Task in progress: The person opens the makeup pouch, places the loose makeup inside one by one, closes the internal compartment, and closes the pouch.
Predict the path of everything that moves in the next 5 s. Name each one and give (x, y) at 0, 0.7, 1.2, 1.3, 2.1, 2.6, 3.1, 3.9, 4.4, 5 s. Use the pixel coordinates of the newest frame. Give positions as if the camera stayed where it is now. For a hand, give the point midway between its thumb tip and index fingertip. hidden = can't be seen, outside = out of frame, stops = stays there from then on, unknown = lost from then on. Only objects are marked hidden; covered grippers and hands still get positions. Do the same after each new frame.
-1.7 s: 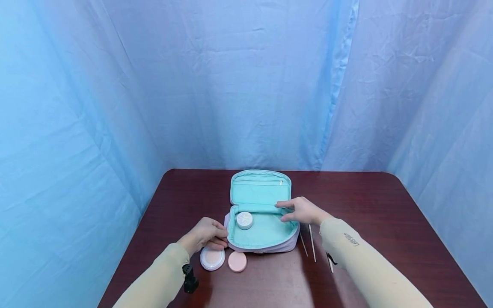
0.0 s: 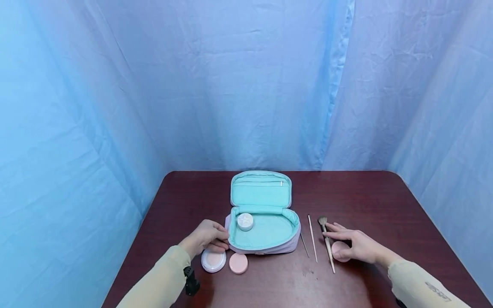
small pink round compact: (341, 252) (342, 251) (342, 251) (342, 251) (340, 244) (331, 234) (320, 225) (303, 216) (292, 213) (274, 214)
right hand: (328, 243) (335, 253) (336, 252) (336, 252) (336, 242) (327, 232) (316, 224) (298, 216) (288, 212) (271, 214)

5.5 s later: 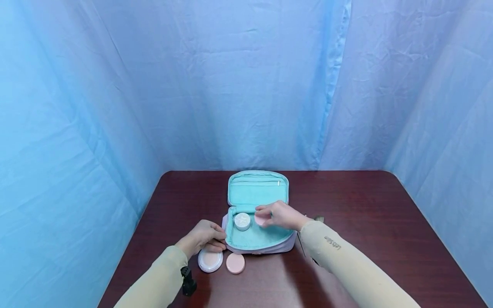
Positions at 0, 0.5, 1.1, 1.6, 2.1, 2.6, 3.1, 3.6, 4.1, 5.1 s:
left hand: (229, 235) (229, 235) (229, 235) (229, 236) (229, 235) (229, 235) (226, 233) (214, 232) (211, 235) (215, 256)
right hand: (260, 220) (258, 222) (255, 223) (255, 221) (263, 219) (278, 214) (290, 212) (297, 210) (298, 216) (297, 217)

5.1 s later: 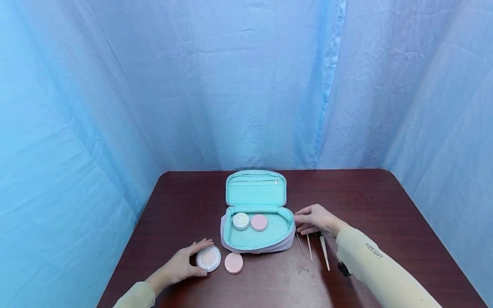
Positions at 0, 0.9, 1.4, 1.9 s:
large white-rimmed powder compact: (209, 258) (207, 253) (205, 237) (218, 224)
left hand: (213, 256) (212, 255) (211, 238) (223, 224)

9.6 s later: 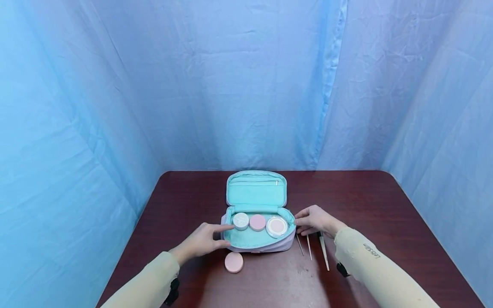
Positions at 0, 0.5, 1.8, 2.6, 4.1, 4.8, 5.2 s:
small peach round compact: (234, 263) (234, 263) (234, 263) (233, 267) (235, 269) (239, 250) (237, 238)
left hand: (234, 235) (227, 246) (229, 266) (232, 271) (237, 273) (242, 254) (240, 242)

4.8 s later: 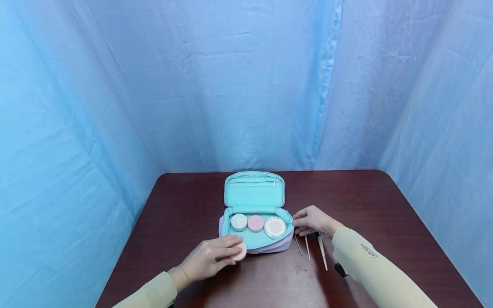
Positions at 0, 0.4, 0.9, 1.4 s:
small peach round compact: (237, 251) (235, 239) (236, 229) hidden
left hand: (240, 255) (239, 243) (240, 234) unknown

